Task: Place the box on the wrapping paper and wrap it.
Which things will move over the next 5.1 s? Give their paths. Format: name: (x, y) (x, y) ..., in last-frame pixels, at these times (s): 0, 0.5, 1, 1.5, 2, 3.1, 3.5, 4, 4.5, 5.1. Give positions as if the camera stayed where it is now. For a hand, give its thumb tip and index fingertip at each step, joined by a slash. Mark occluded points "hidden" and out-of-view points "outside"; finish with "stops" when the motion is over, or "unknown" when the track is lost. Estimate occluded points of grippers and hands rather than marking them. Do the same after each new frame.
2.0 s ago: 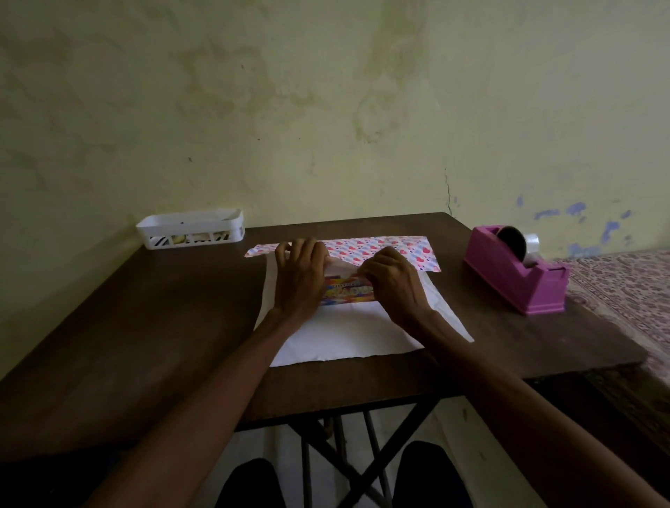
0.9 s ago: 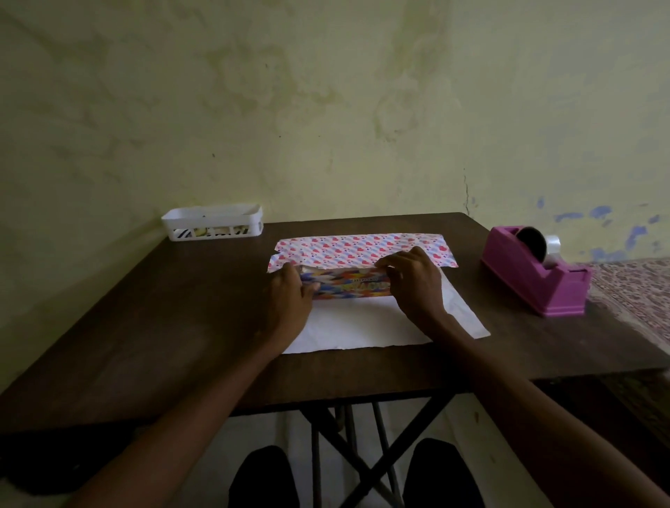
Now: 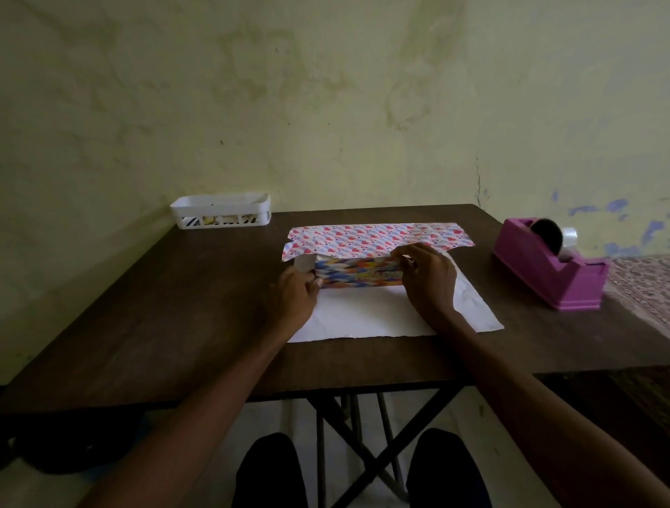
multicolored patterned box: (362, 272) (364, 273) (365, 274) (375, 273) stops
left hand: (318, 279)/(312, 279) (317, 277)/(307, 273) (318, 271)/(314, 263) (359, 259)/(356, 256) (366, 263)/(353, 264) (363, 272)/(355, 259) (366, 284)/(356, 262) (369, 281)/(355, 258) (378, 240)/(367, 242) (385, 259)/(381, 251)
right hand: (398, 261)/(396, 253) (396, 266)/(398, 254) (395, 269)/(398, 256) (398, 267)/(402, 255) (400, 281)/(401, 258) (430, 282)/(433, 259) (417, 264)/(426, 263) (399, 276)/(396, 258) (399, 281)/(395, 261) (408, 261)/(406, 254)

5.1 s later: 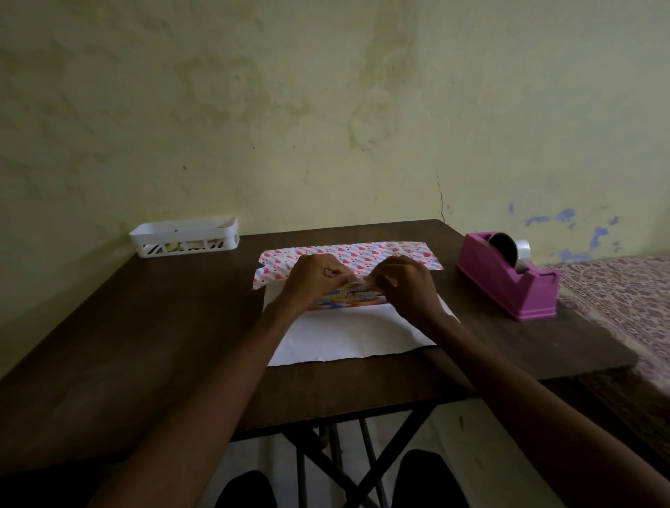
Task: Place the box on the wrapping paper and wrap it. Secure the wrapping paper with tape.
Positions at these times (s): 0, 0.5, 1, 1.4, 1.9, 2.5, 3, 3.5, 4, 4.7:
pink tape dispenser: (508, 275) (508, 275) (508, 275) (503, 276) (484, 274) (489, 275) (482, 274) (477, 275) (490, 273) (469, 272)
left hand: (353, 280)/(349, 272) (363, 278)/(360, 269) (377, 274)/(372, 274) (384, 282)/(381, 266) (385, 284)/(381, 269) (382, 286)/(381, 273) stops
right hand: (376, 280)/(373, 274) (377, 284)/(375, 276) (476, 256)/(472, 254) (507, 278)/(532, 285) (480, 278)/(493, 281) (498, 270)/(496, 262) (490, 265)/(487, 271) (496, 256)/(492, 264) (501, 254)/(495, 261) (491, 251)/(484, 256)

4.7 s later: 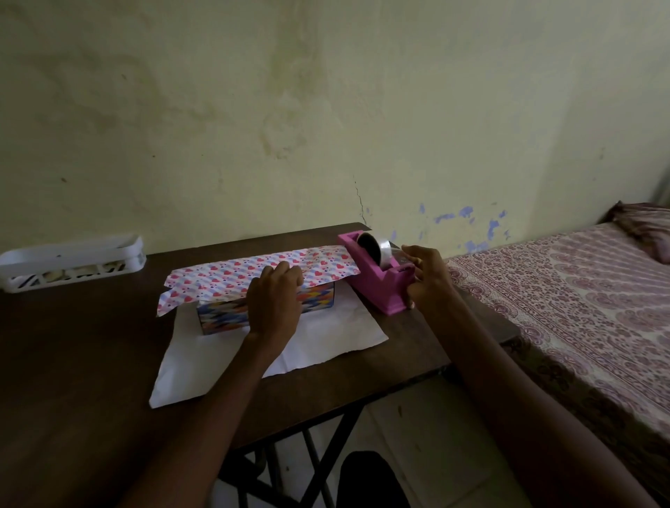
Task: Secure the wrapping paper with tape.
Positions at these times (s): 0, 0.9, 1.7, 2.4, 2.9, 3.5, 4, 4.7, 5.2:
pink tape dispenser: (379, 272) (399, 271) (396, 267) stops
piece of clear tape: hidden hidden hidden hidden (404, 281) (359, 276) (317, 274) (293, 283) (296, 274)
left hand: (301, 296)/(298, 283) (302, 297)/(298, 283) (303, 296)/(296, 283) (303, 296)/(296, 284) (302, 296)/(295, 283) (299, 297)/(296, 285) (300, 291)/(294, 271) (283, 269)/(276, 246) (301, 264)/(298, 257)
right hand: (398, 250)/(395, 255) (395, 259)/(411, 266) (393, 270)/(408, 269) (397, 269)/(416, 270) (403, 282)/(404, 282) (365, 277)/(357, 277) (319, 273)/(327, 252) (294, 281)/(309, 251) (295, 280)/(302, 260)

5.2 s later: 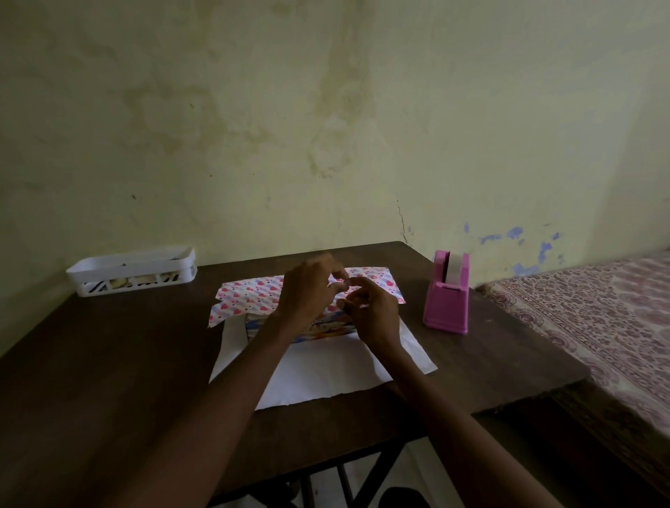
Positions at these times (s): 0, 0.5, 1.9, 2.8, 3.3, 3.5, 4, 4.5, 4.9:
piece of clear tape: (341, 294) (342, 296) (347, 291) (353, 292) (332, 302) (328, 306) (326, 310) stops
left hand: (347, 284)/(344, 277) (348, 288)/(345, 272) (341, 295)/(340, 290) (339, 288)/(343, 282) (325, 301)/(323, 297) (319, 307)/(321, 298) (320, 311)/(316, 295) stops
right hand: (340, 300)/(347, 280) (341, 300)/(345, 285) (352, 292)/(346, 276) (366, 283)/(380, 273) (339, 300)/(357, 290) (335, 303)/(354, 291) (328, 305)/(352, 298) stops

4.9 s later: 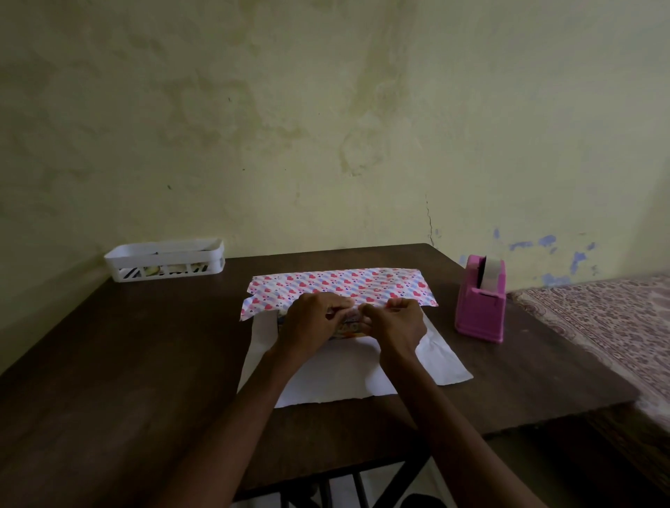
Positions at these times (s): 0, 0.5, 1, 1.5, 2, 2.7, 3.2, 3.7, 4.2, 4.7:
left hand: (352, 313)/(348, 294) (353, 308)/(352, 286) (354, 315)/(361, 300) (368, 305)/(367, 286) (375, 309)/(372, 286) (485, 314)/(487, 287) (468, 310)/(476, 287) (472, 306)/(477, 291) (468, 305)/(475, 283) (458, 306)/(471, 280)
right hand: (362, 303)/(388, 302) (366, 305)/(391, 305) (367, 314)/(393, 309) (370, 315)/(398, 306) (395, 319)/(406, 314) (499, 293)/(500, 301) (485, 283)/(489, 292) (480, 291)/(489, 294) (483, 306)/(486, 304) (490, 325)/(487, 327)

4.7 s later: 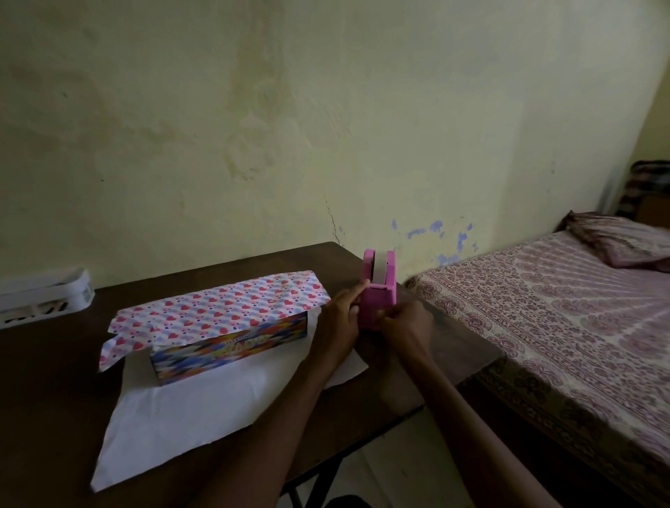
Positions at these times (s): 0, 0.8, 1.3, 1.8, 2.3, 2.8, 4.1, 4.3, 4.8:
piece of clear tape: (380, 312) (324, 323) (305, 321) (298, 313) (294, 312) (297, 314) hidden hidden hidden
left hand: (353, 302)/(362, 276) (321, 320)/(317, 317) (274, 299)/(272, 295) (291, 308)/(284, 307) (291, 310)/(284, 305) (298, 311)/(285, 311) (296, 316)/(296, 291) (316, 310)/(316, 289) (373, 292)/(369, 281)
right hand: (383, 316)/(380, 318) (327, 324)/(328, 297) (309, 321)/(324, 308) (303, 311)/(319, 305) (300, 311)/(316, 304) (298, 312)/(317, 304) (303, 330)/(312, 328) (358, 292)/(360, 290) (385, 274)/(385, 287)

